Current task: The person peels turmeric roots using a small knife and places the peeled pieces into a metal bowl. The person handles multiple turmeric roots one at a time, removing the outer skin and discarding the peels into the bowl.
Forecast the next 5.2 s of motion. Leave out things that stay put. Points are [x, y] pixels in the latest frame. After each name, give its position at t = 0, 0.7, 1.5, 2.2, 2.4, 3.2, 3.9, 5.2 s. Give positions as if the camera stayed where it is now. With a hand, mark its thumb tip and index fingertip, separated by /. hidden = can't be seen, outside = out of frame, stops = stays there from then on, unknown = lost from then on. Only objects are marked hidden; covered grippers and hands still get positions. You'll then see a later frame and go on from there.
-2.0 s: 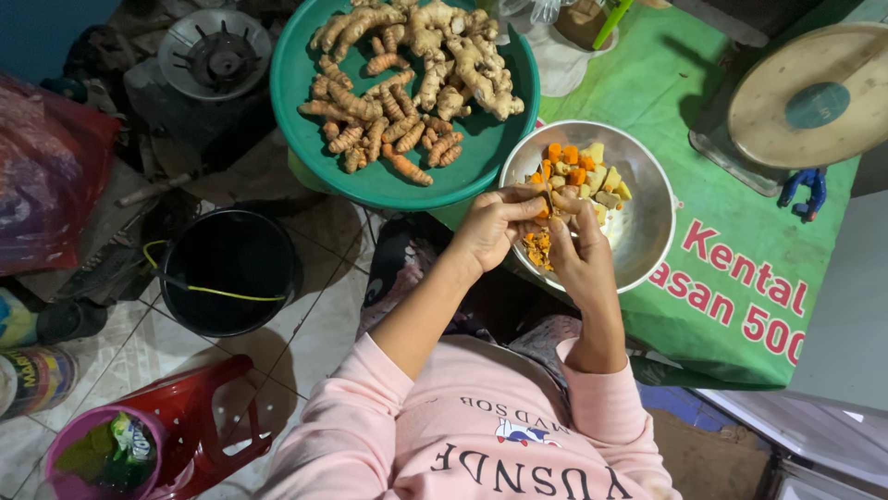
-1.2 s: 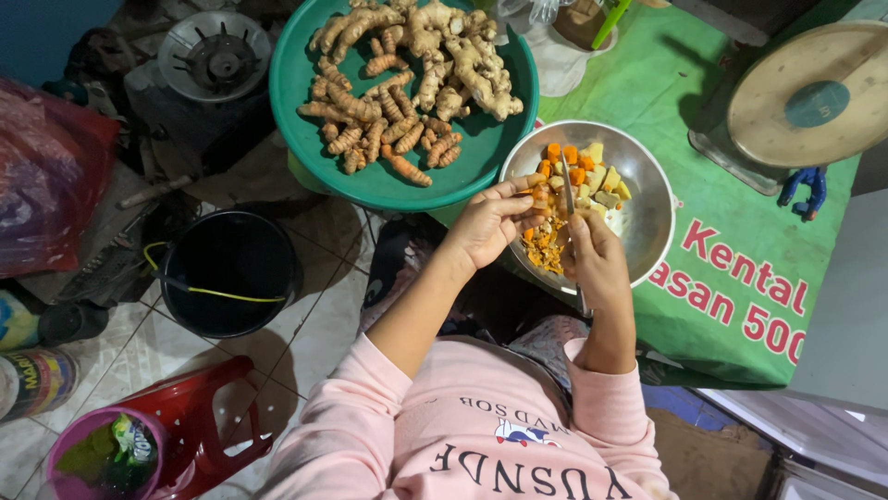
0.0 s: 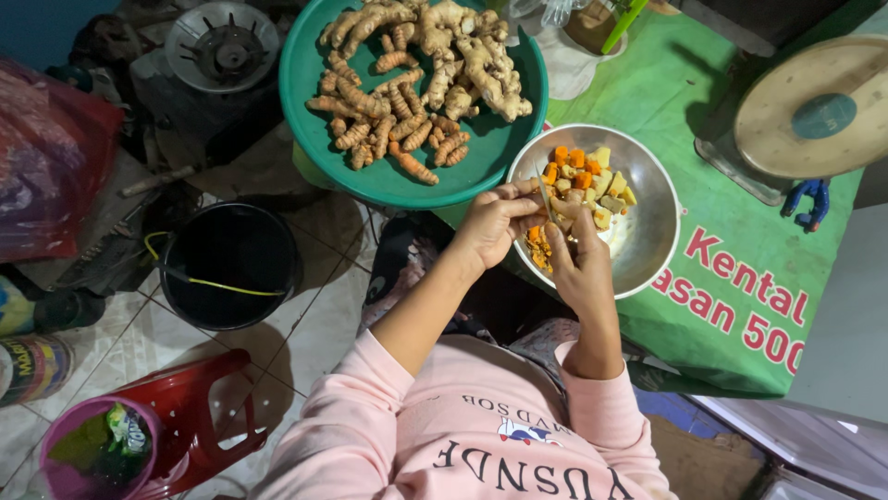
small steel knife: [551, 211] [556, 212] [559, 215] [584, 214] [589, 215] [566, 243] [570, 238] [573, 241]
small orange turmeric piece: [538, 206] [548, 207] [549, 207] [550, 207] [553, 209] [541, 233] [545, 232] [554, 235]
left hand: [531, 203]/[541, 185] [535, 207]/[543, 196] [539, 210]/[547, 199] [538, 208]/[551, 193] [540, 212]/[551, 196] [537, 229]/[550, 210] [541, 227]/[550, 209] [548, 231]/[553, 219]
right hand: [548, 227]/[555, 209] [553, 223]/[562, 194] [556, 223]/[561, 196] [583, 239]/[586, 211] [588, 229]/[587, 200] [568, 268]/[576, 231] [569, 268]/[577, 227] [567, 260]/[585, 222]

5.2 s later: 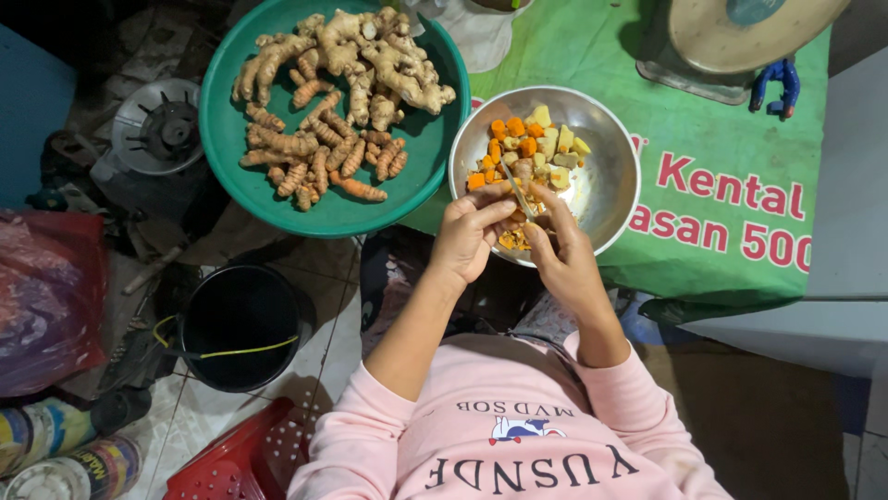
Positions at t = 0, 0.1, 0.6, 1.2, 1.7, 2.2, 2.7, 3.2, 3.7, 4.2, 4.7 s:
small steel knife: [527, 210] [527, 209] [542, 204] [521, 206] [523, 212] [522, 211] [523, 209] [527, 211] [533, 210] [555, 203] [554, 207]
right hand: [528, 230]/[533, 186] [527, 232]/[530, 189] [550, 213]/[541, 185] [527, 236]/[527, 196] [525, 233]/[527, 202] [526, 238]/[528, 198] [528, 235]/[530, 193] [529, 224]/[530, 196] [540, 227]/[537, 199] [564, 209]/[552, 196] [553, 219]/[555, 183]

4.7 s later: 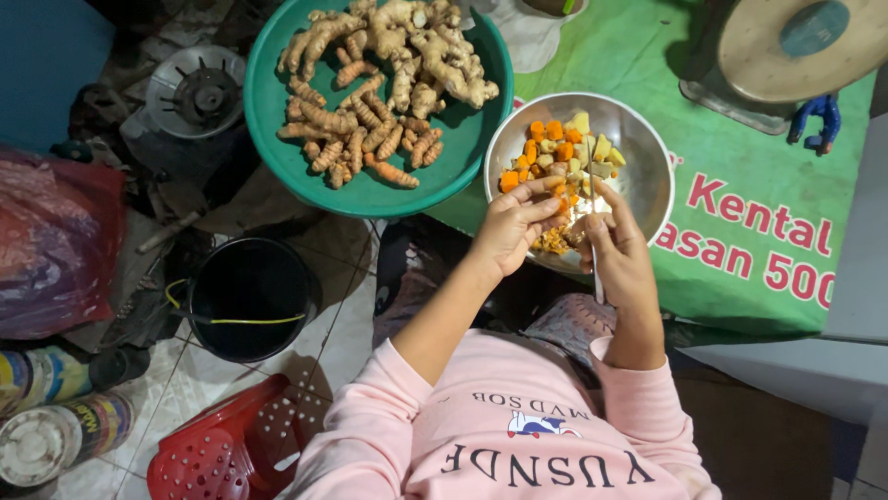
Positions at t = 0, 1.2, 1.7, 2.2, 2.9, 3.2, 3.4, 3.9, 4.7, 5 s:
small steel knife: [594, 208] [567, 208] [565, 212] [600, 212] [603, 202] [574, 205] [567, 215] [562, 210] [571, 211] [571, 213]
right hand: [592, 220]/[596, 185] [568, 236]/[573, 197] [568, 232]/[570, 194] [609, 218]/[587, 215] [611, 218]/[602, 190] [578, 239]/[584, 200] [571, 239]/[573, 200] [568, 237]/[569, 203] [574, 231]/[574, 203] [577, 237]/[577, 202]

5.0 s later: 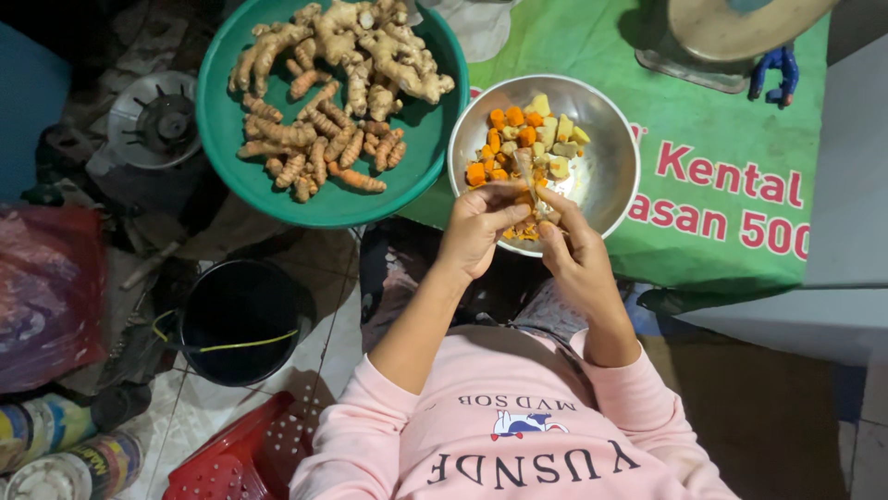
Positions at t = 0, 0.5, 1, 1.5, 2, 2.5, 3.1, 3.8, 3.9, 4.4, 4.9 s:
small steel knife: [536, 204] [568, 202] [546, 213] [536, 207] [554, 200] [551, 206] [536, 205] [551, 210] [556, 211] [535, 214] [538, 201]
right hand: [544, 228]/[541, 193] [582, 212]/[556, 208] [546, 235]/[543, 196] [545, 234]/[543, 203] [567, 218]/[552, 192] [557, 222]/[547, 197] [542, 233]/[543, 198] [560, 220]/[544, 203] [569, 218]/[548, 203] [537, 237]/[543, 195] [542, 225]/[546, 195]

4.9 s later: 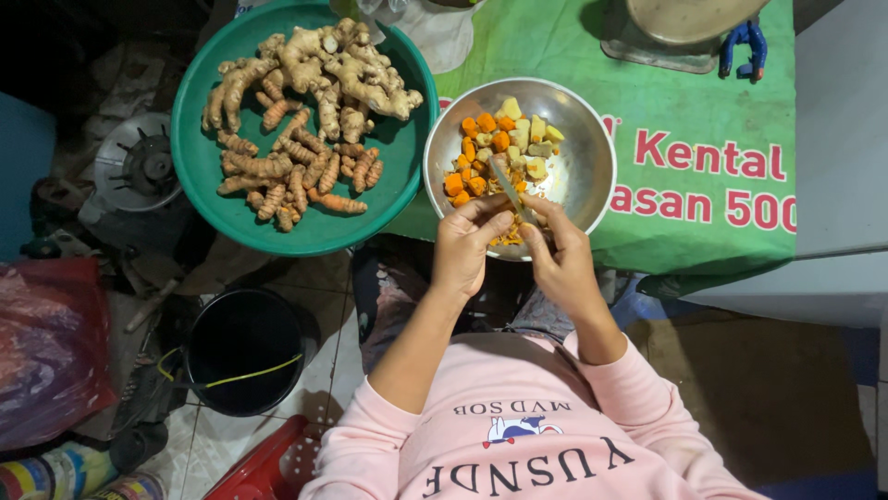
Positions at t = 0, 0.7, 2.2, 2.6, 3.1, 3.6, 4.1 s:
small steel knife: [518, 204] [546, 205] [520, 210] [543, 207] [522, 211] [514, 216] [540, 213]
right hand: [525, 227]/[525, 197] [550, 205]/[533, 218] [526, 236]/[529, 198] [546, 211]/[527, 201] [525, 233]/[527, 189] [515, 235]/[514, 198] [544, 215]/[526, 209]

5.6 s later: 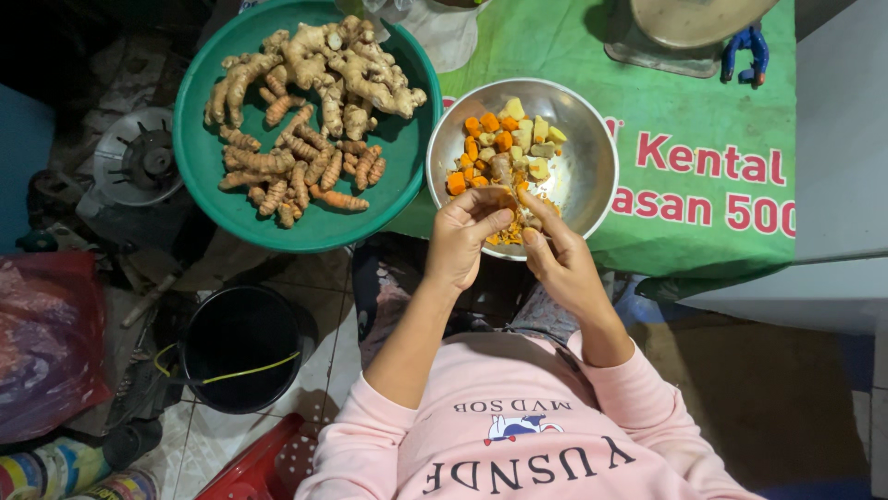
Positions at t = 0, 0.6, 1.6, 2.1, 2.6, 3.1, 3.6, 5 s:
small steel knife: [519, 208] [542, 210] [518, 209] [572, 205] [577, 195] [519, 209] [521, 203] [514, 213]
small orange turmeric piece: [509, 208] [512, 207] [507, 208] [491, 191] [478, 184] [497, 201] [507, 203] [500, 209]
left hand: [507, 215]/[504, 194] [500, 212]/[503, 192] [503, 214]/[505, 194] [484, 204]/[487, 178] [467, 195]/[472, 171] [491, 206]/[496, 182] [497, 208]/[502, 188] [497, 214]/[499, 195]
right hand: [523, 231]/[518, 191] [549, 213]/[530, 195] [525, 236]/[524, 197] [577, 196]/[563, 179] [582, 197]/[569, 194] [523, 230]/[524, 185] [523, 221]/[522, 190] [515, 231]/[516, 199]

